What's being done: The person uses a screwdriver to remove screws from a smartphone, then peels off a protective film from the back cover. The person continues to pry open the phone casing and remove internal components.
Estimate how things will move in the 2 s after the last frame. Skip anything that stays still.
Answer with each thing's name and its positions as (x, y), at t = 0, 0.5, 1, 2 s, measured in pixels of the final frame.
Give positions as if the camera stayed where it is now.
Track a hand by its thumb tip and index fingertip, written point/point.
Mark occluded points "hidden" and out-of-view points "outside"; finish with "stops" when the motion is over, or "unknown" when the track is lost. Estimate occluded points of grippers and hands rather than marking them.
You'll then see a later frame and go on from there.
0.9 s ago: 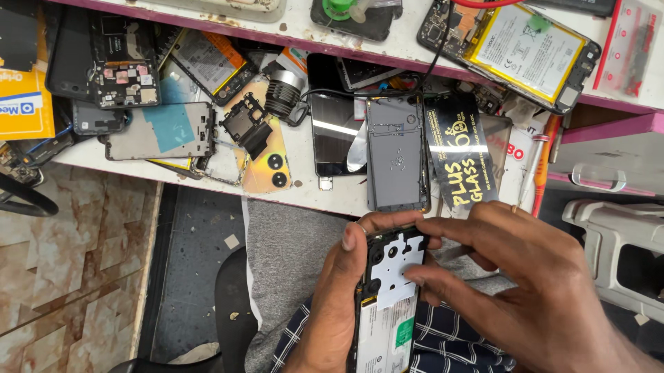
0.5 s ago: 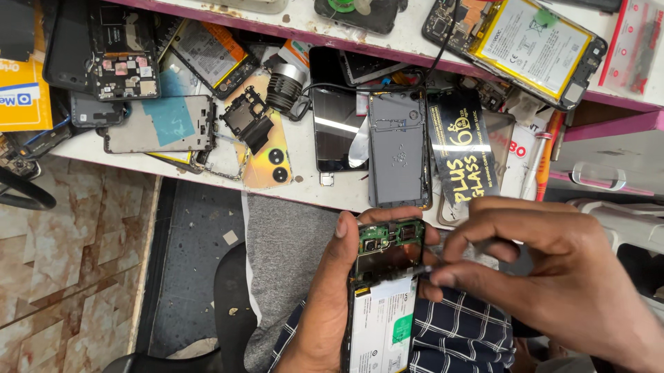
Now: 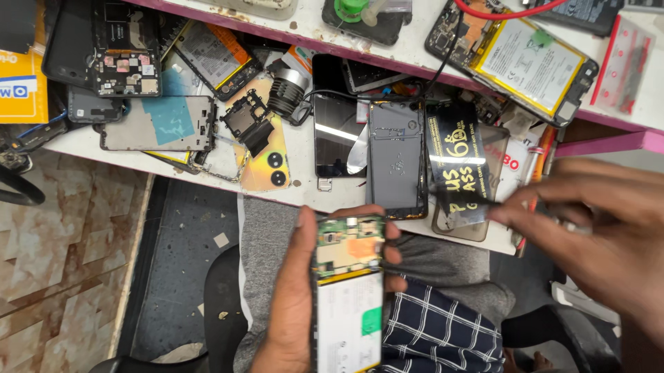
opened smartphone with exposed battery: (349, 295) (323, 290) (332, 291) (358, 297)
black motherboard cover with film: (464, 210) (410, 123) (396, 123) (392, 129)
left hand: (299, 212)/(379, 212) (265, 211)/(344, 208) (275, 211)/(353, 209) (297, 205)/(392, 206)
right hand: (498, 218)/(502, 201) (439, 154)/(434, 142) (433, 159)/(424, 141) (513, 172)/(510, 169)

